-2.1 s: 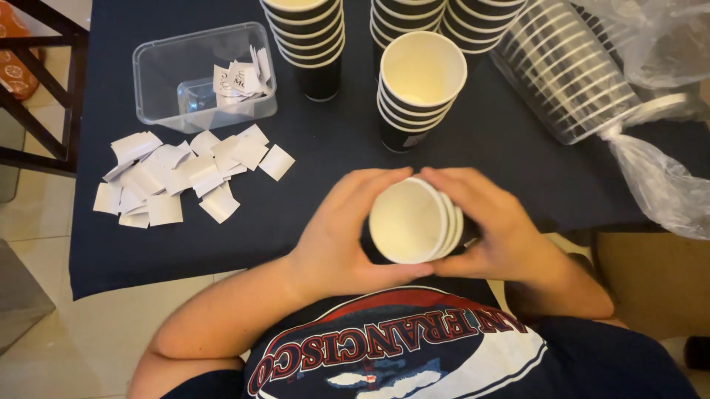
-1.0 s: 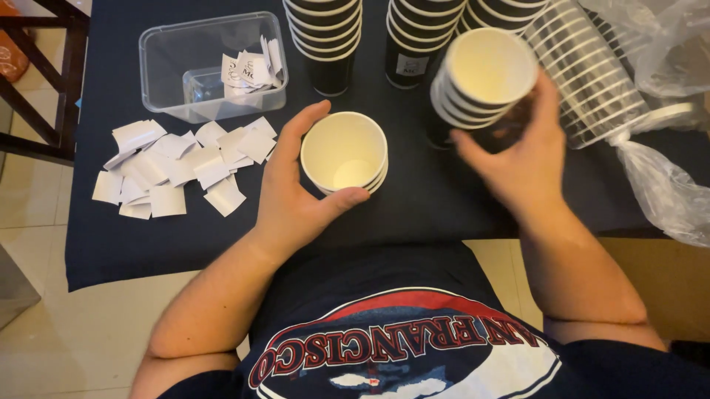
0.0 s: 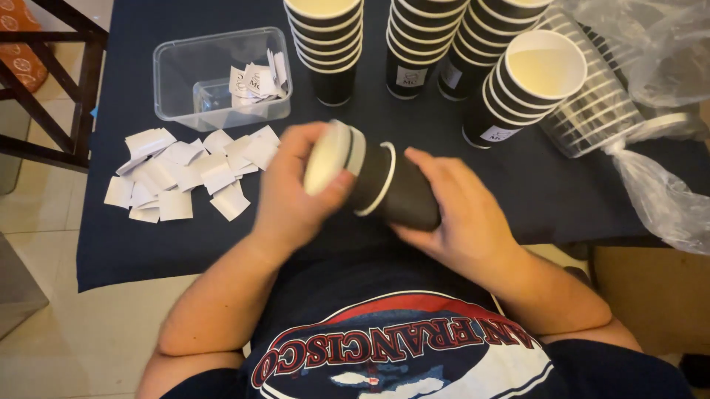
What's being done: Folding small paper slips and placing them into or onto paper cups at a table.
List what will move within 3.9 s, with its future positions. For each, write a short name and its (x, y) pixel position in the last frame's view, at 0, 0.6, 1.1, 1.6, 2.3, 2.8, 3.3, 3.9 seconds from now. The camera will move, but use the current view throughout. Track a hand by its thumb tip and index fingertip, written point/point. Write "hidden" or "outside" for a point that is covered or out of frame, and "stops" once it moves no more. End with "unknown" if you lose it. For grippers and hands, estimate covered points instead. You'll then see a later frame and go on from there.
black paper cup: (402, 191) (415, 132) (413, 126) stops
black paper cup: (364, 166) (340, 184) (399, 240) (406, 237) (459, 227) (479, 182) (478, 161) (478, 161)
black paper cup: (331, 160) (297, 168) (359, 232) (359, 237) (336, 222) (361, 160) stops
left hand: (348, 174)/(334, 134) (321, 190)/(295, 124) (378, 263)/(368, 195) (383, 269)/(365, 198) (325, 261)/(302, 190) (381, 188)/(360, 116) (300, 172)/(298, 136) (257, 175)/(262, 168)
right hand: (393, 223)/(408, 153) (393, 164)/(438, 108) (384, 292)/(368, 204) (391, 270)/(384, 197) (457, 274)/(443, 194) (452, 218)/(488, 152) (579, 276)/(579, 234) (400, 331)/(416, 330)

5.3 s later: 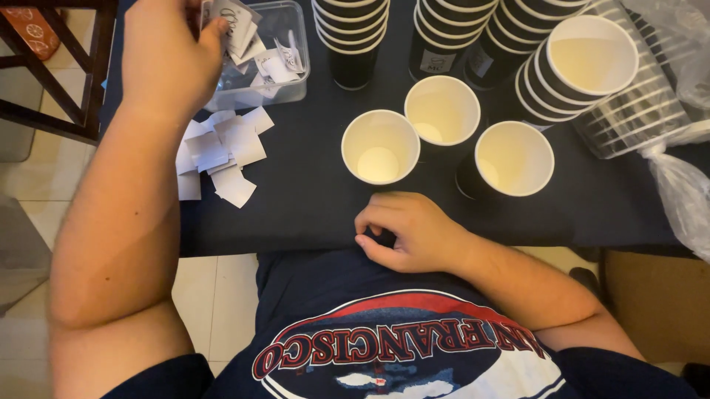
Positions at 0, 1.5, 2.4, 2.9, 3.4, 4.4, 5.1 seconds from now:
white MC logo sticker: hidden (337, 206) (383, 254) (388, 243) (410, 237) (322, 168) (322, 166)
left hand: (216, 24)/(207, 28) (321, 198)/(314, 187) (391, 268)/(414, 226) (406, 261)/(425, 250) (395, 283)/(407, 233) (323, 179)/(304, 147) (336, 181)/(313, 134)
right hand: (361, 239)/(365, 237) (380, 293)/(400, 201) (381, 269)/(385, 256) (387, 257)/(393, 240) (398, 248)/(408, 235) (479, 382)/(421, 364) (363, 199)/(366, 146)

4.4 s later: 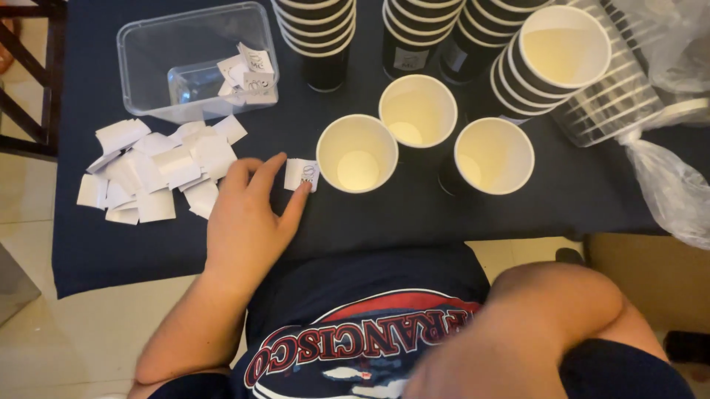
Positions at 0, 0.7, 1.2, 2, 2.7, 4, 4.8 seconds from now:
white MC logo sticker: (302, 175) (302, 172) (290, 166) (370, 202) (366, 218) stops
left hand: (304, 186)/(281, 154) (317, 187)/(290, 141) (290, 178)/(286, 168) (356, 196)/(350, 199) (349, 196)/(351, 198) (350, 199)/(350, 202) (355, 200)/(351, 205)
right hand: (474, 393)/(415, 376) (347, 204)/(346, 149) (341, 203)/(337, 178) (357, 207)/(361, 201) (361, 212)/(355, 213) (361, 218)/(356, 220) (364, 216)/(360, 220)

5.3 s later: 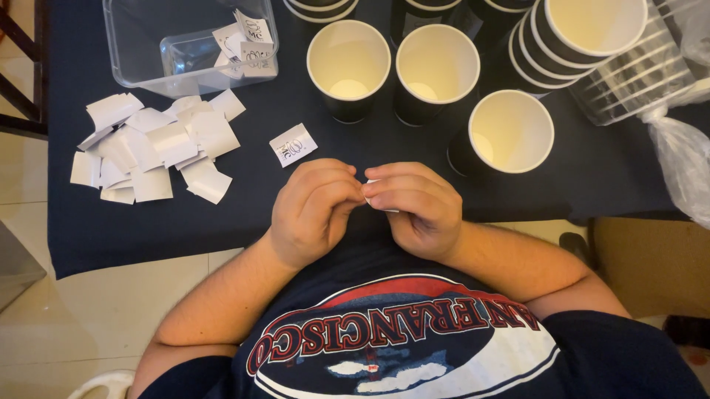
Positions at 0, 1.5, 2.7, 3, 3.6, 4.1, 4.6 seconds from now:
white MC logo sticker: (380, 197) (377, 204) (375, 203) (379, 202) (373, 214) (377, 242) (377, 234)
left hand: (366, 184)/(361, 187) (366, 184)/(358, 192) (364, 184)/(357, 190) (364, 188)/(357, 193) (362, 197)/(357, 198) (359, 222)/(354, 222) (356, 219)/(354, 220)
right hand: (379, 187)/(369, 202) (376, 204)/(371, 203) (374, 204)/(369, 201) (377, 201)/(372, 199) (393, 248)/(368, 214) (365, 217)/(355, 214) (369, 221)/(369, 217)

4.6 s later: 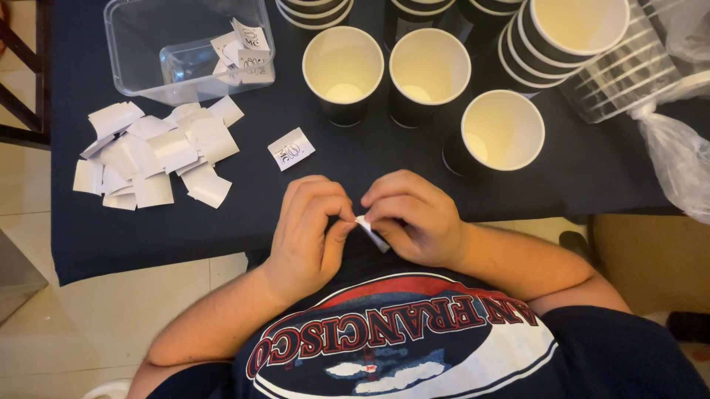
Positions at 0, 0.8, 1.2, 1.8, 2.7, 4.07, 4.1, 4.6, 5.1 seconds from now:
black paper cup: (496, 134) (498, 134) (454, 155) (383, 185) (376, 186) (356, 201) (356, 202) (595, 9) (588, 12)
white MC logo sticker: (373, 233) (543, 196) (509, 211) (421, 205) (398, 213) (355, 223) (355, 228) hidden hidden
left hand: (352, 219)/(350, 219) (202, 153)/(212, 132) (402, 210)/(401, 156) (346, 184)/(373, 144) (331, 178)/(364, 139) (314, 205)/(364, 144) (334, 228)/(360, 141) (598, 80)/outside (591, 48)/outside
right hand: (365, 220)/(364, 216) (514, 191)/(563, 181) (480, 221)/(528, 194) (426, 210)/(436, 209) (400, 216)/(412, 216) (409, 186)/(424, 201) (409, 185)/(425, 200) (411, 187)/(419, 196) (417, 187)/(425, 198)

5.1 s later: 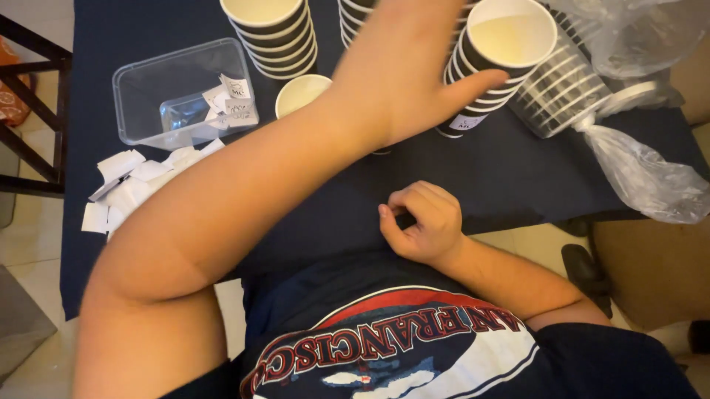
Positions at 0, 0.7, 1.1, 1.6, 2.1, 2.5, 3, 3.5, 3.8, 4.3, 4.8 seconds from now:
white MC logo sticker: hidden (273, 178) (288, 189) (353, 228) (357, 235) (355, 237) (359, 246) (361, 255) (361, 259) stops
left hand: (501, 74)/(484, 1) (273, 194)/(265, 182) (277, 194)/(283, 194) (345, 222)/(341, 225) (344, 227)/(342, 226) (342, 234)/(341, 236) (346, 243)/(346, 243) (337, 256)/(348, 256) (334, 264)/(349, 261) stops
right hand: (383, 202)/(393, 211) (371, 200)/(383, 208) (364, 206)/(362, 196) (358, 230)/(353, 226) (365, 232)/(352, 235) (356, 245)/(348, 235) (367, 254)/(356, 252) (368, 267)/(357, 266) (367, 271)/(358, 270) stops

